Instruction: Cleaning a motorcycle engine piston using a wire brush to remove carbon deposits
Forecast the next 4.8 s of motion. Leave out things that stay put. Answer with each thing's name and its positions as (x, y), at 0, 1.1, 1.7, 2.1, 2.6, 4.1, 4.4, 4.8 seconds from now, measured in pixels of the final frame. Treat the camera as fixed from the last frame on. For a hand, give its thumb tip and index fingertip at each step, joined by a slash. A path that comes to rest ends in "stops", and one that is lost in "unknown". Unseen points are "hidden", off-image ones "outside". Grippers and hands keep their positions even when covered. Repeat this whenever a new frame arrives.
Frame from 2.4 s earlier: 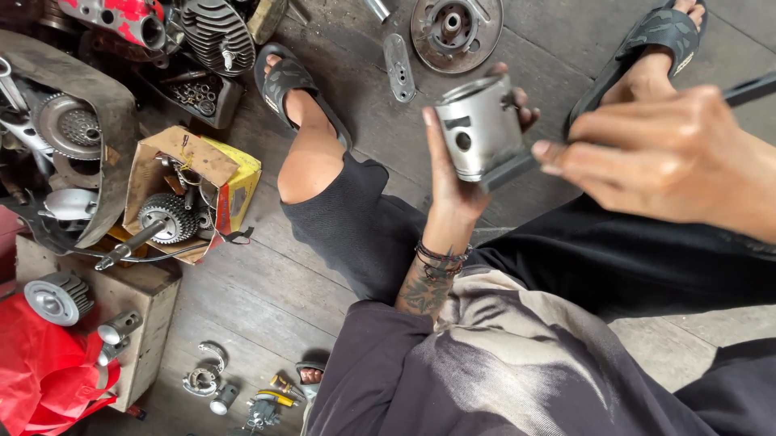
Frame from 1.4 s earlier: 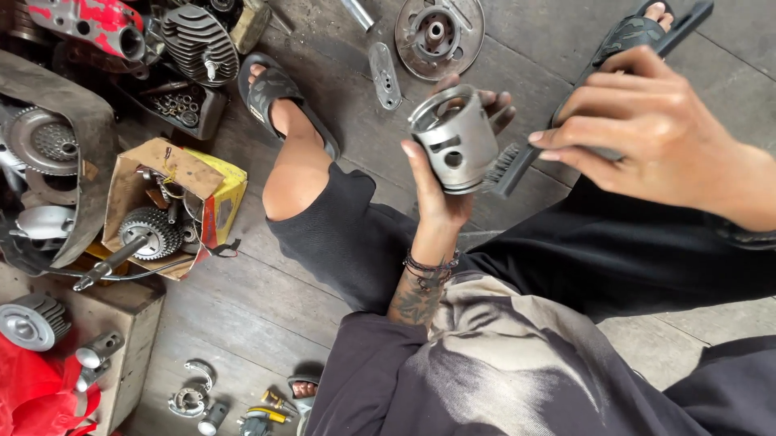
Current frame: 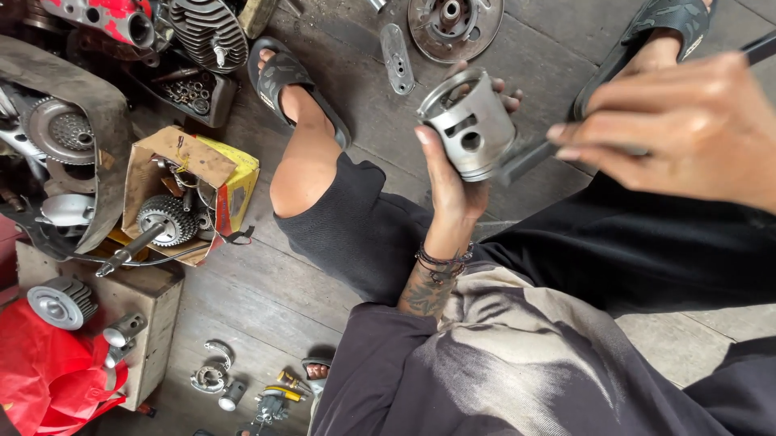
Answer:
silver engine piston: (469, 125) (484, 134) (489, 123) (491, 142) (486, 147) (489, 138) (489, 141) (478, 140)
black-handled wire brush: (637, 111) (619, 116) (644, 104) (652, 109) (664, 71) (701, 53) (670, 103) (658, 102)
left hand: (414, 126)/(461, 67) (435, 133)/(482, 75) (436, 127)/(474, 68) (465, 133)/(499, 76) (439, 118)/(505, 83) (469, 161)/(511, 72) (445, 147)/(509, 79) (431, 122)/(495, 85)
right hand: (570, 140)/(573, 145) (564, 149)/(562, 149) (593, 129)/(587, 127) (583, 154)/(594, 159) (613, 81)/(626, 76) (634, 48)/(646, 9) (602, 114)/(599, 95) (568, 130)/(580, 147)

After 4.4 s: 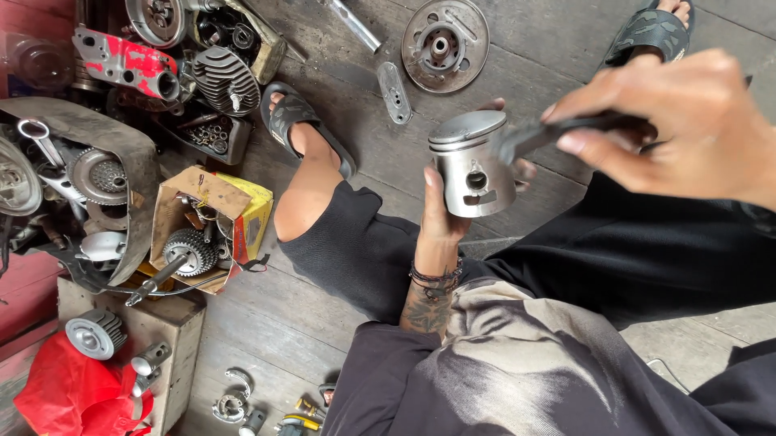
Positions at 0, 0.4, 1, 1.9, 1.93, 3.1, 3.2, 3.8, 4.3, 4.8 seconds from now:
silver engine piston: (473, 163) (466, 162) (467, 163) (474, 156) (473, 157) (469, 173) (467, 173) (481, 181) (481, 181) (474, 185)
black-handled wire brush: (624, 121) (617, 120) (596, 158) (628, 109) (629, 112) (606, 97) (603, 96) (608, 137) (612, 143) (605, 134)
left hand: (431, 171)/(489, 107) (421, 149)/(479, 112) (430, 155)/(482, 107) (439, 154)/(466, 105) (437, 155)/(465, 105) (420, 150)/(491, 111) (411, 151)/(489, 112) (430, 164)/(489, 124) (429, 165)/(489, 124) (422, 152)/(501, 128)
right hand: (567, 134)/(560, 117) (541, 149)/(553, 164) (541, 156)/(547, 168) (565, 133)/(561, 137) (564, 134)/(562, 138) (570, 129)/(568, 106) (567, 132)/(566, 105) (553, 181)/(557, 161) (545, 186)/(557, 171) (544, 180)/(554, 161)

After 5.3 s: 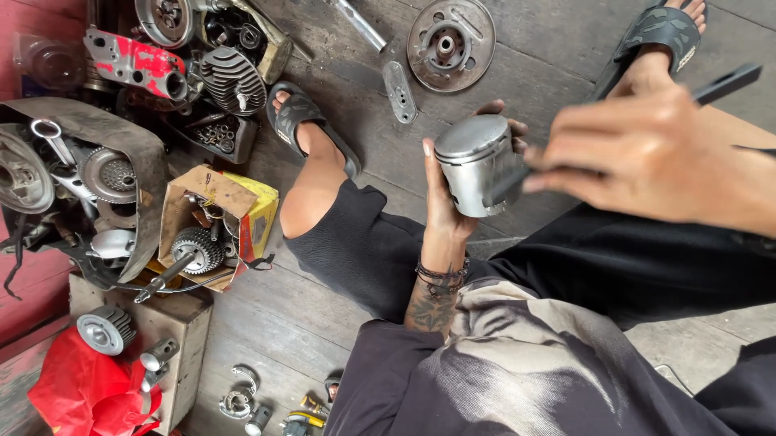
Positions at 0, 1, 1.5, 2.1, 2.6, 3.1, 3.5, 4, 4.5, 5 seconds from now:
silver engine piston: (478, 166) (477, 168) (476, 177) (478, 174) (472, 177) (482, 183) (474, 181) (474, 178) (470, 175) (467, 181)
black-handled wire brush: (618, 133) (642, 98) (598, 145) (601, 132) (617, 117) (608, 140) (613, 118) (618, 143) (601, 154) (602, 154)
left hand: (424, 139)/(496, 104) (415, 149)/(486, 104) (437, 167)/(481, 98) (434, 160)/(486, 114) (430, 153)/(490, 116) (438, 162)/(499, 123) (431, 160)/(493, 123) (430, 158)/(491, 120) (427, 153)/(487, 120) (420, 151)/(491, 128)
right hand: (540, 177)/(549, 158) (566, 133)/(576, 115) (541, 154)/(547, 137) (530, 164)/(544, 151) (543, 159)/(554, 144) (537, 176)/(549, 161) (545, 168)/(558, 148) (536, 184)/(546, 170) (530, 190)/(546, 176) (531, 188)/(537, 173)

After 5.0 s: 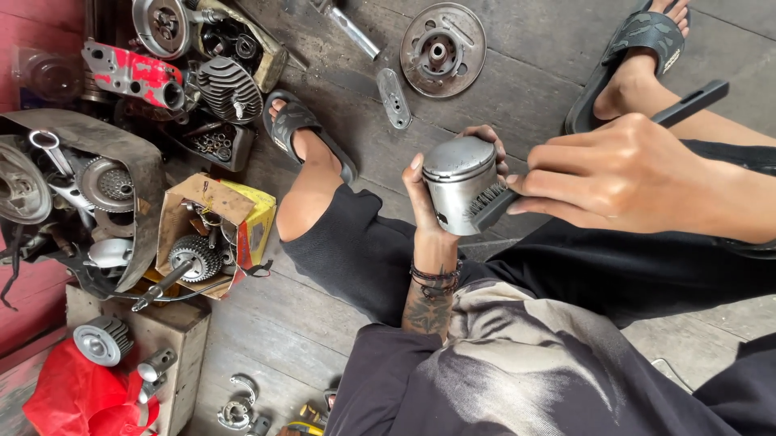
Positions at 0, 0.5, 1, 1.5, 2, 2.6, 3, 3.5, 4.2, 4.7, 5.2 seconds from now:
silver engine piston: (463, 184) (466, 178) (469, 179) (473, 172) (469, 176) (478, 161) (477, 160) (481, 162) (481, 172) (479, 160) (468, 150)
black-handled wire brush: (594, 155) (601, 145) (592, 157) (605, 129) (607, 129) (611, 142) (618, 134) (621, 138) (599, 174) (602, 147) (613, 83)
left hand: (417, 154)/(486, 132) (422, 161)/(471, 120) (427, 162)/(478, 122) (431, 157)/(476, 119) (425, 156)/(478, 122) (437, 155)/(462, 112) (442, 157)/(460, 113) (467, 172)/(474, 105) (426, 147)/(491, 113) (441, 142)/(475, 98) (416, 127)/(480, 95)
right hand: (526, 189)/(531, 175) (527, 171)/(541, 157) (515, 192)/(533, 177) (524, 172)/(547, 160) (517, 190)/(535, 167) (529, 174)/(544, 158) (517, 181)/(534, 157) (525, 189)/(539, 165) (528, 198)/(536, 180) (527, 180)/(544, 163) (573, 117)/(552, 83)

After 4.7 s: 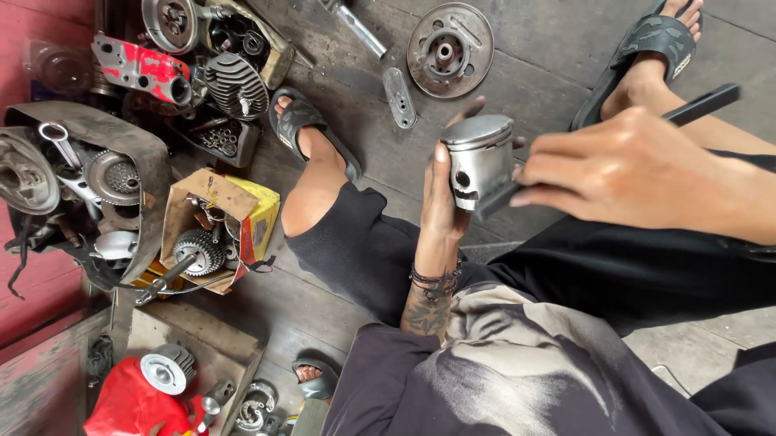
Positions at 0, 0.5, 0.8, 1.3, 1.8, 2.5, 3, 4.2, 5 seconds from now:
silver engine piston: (480, 162) (469, 152) (456, 95) (460, 38) (470, 41) (455, 42) (477, 31) (458, 33) (464, 38)
black-handled wire brush: (604, 151) (613, 86) (670, 27) outside outside outside outside (611, 22) (623, 15)
left hand: (442, 143)/(478, 101) (417, 128)/(482, 98) (488, 143)/(447, 10) (500, 79)/outside (512, 105)/outside (492, 93)/outside (498, 93)/outside (426, 9)/outside (452, 32)/outside
right hand: (527, 183)/(545, 166) (573, 120)/(552, 84) (623, 57)/(597, 8) (632, 5)/outside (570, 43)/(578, 14) (551, 33)/(573, 7) (538, 53)/(554, 28) (551, 50)/(567, 59) (558, 43)/(575, 48)

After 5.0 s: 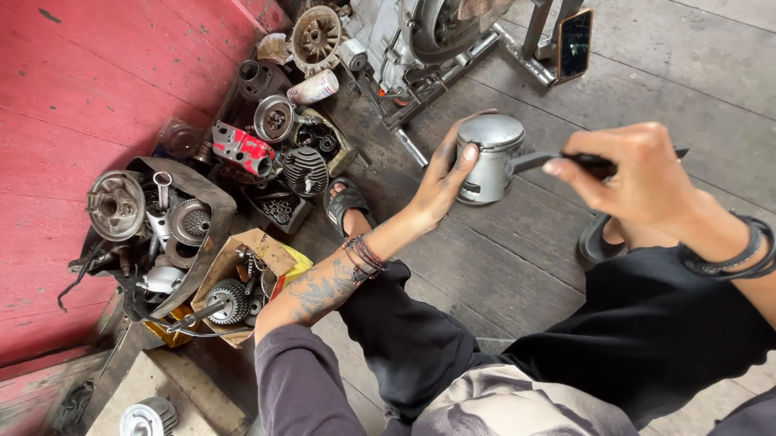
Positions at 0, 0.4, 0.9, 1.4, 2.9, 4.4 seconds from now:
silver engine piston: (487, 159) (486, 170) (489, 172) (482, 162) (470, 135) (476, 163)
black-handled wire brush: (590, 161) (574, 193) (560, 209) (577, 195) (567, 179) (576, 179)
left hand: (480, 151)/(493, 116) (474, 152)/(492, 127) (479, 154)/(491, 129) (452, 127)/(493, 130) (435, 123)/(464, 127) (480, 191)/(463, 129)
right hand: (549, 172)/(562, 177) (542, 189)/(557, 191) (532, 206)/(544, 207) (540, 190)/(556, 196) (580, 180)/(564, 164) (575, 194)/(561, 181)

